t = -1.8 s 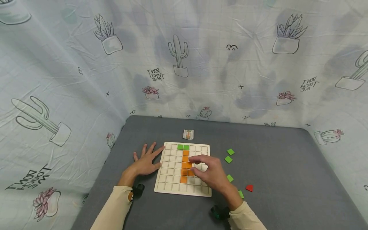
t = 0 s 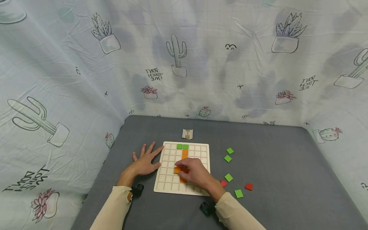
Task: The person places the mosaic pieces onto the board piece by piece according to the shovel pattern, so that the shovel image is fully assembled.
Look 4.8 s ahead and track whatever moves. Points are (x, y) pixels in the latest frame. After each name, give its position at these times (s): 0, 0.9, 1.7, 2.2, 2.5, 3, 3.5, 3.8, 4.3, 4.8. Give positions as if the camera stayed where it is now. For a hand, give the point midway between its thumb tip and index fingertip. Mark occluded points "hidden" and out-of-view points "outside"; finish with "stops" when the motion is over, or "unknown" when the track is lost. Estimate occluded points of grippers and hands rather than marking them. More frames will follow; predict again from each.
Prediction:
right hand: (174, 171) (173, 172) (180, 170) (196, 168) (207, 166) (220, 161) (229, 153) (232, 151) stops

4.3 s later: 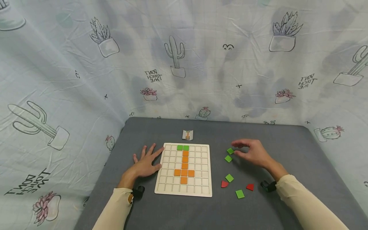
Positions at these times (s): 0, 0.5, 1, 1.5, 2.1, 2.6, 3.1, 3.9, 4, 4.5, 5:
green square tile: (230, 151) (230, 151) (230, 151) (230, 151) (228, 148) (217, 146) (209, 147) (201, 144) (199, 144) (196, 145) (193, 147)
right hand: (233, 150) (231, 149) (229, 151) (230, 151) (229, 148) (218, 147) (209, 147) (200, 144) (199, 144) (195, 144) (192, 147)

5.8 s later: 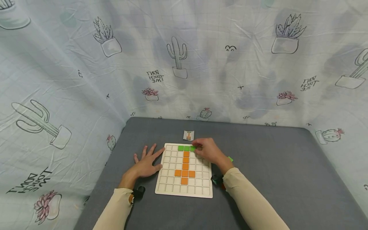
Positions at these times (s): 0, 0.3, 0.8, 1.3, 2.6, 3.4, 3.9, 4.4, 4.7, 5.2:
right hand: (191, 148) (191, 149) (195, 150) (206, 153) (250, 175) (251, 184) (242, 191) (241, 194) (240, 196) (239, 197)

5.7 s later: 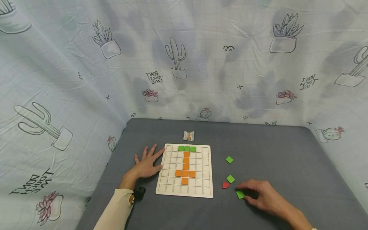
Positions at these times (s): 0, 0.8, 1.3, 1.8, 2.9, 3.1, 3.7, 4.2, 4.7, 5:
green square tile: (240, 194) (232, 182) (221, 173) (207, 171) (194, 177) (193, 178) stops
right hand: (240, 196) (234, 184) (222, 175) (207, 172) (193, 178) (192, 180) (191, 181) (190, 182) (194, 180) (205, 178)

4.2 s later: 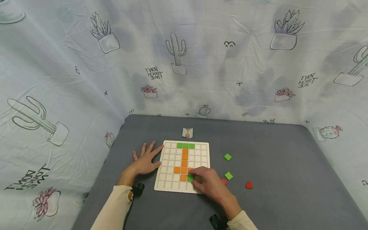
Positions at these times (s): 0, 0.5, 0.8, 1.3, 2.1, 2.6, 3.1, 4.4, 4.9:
green square tile: (228, 176) (228, 176) (228, 176) (228, 176) (228, 176) (228, 176) (229, 176) (232, 170) (223, 165)
right hand: (188, 179) (193, 177) (204, 175) (228, 173) (230, 174) (229, 175) (229, 176) (233, 172) (225, 167)

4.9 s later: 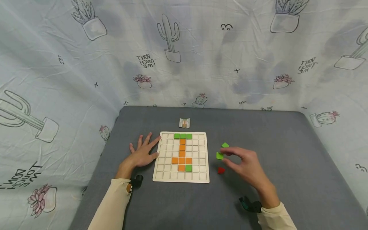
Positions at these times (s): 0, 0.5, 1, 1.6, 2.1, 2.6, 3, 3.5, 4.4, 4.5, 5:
green square tile: (220, 156) (207, 152) (192, 153) (181, 160) (177, 166) (175, 167) stops
right hand: (221, 157) (208, 154) (192, 155) (180, 161) (174, 166) (172, 167) (171, 167) (172, 167) (205, 150) (211, 149) (226, 148)

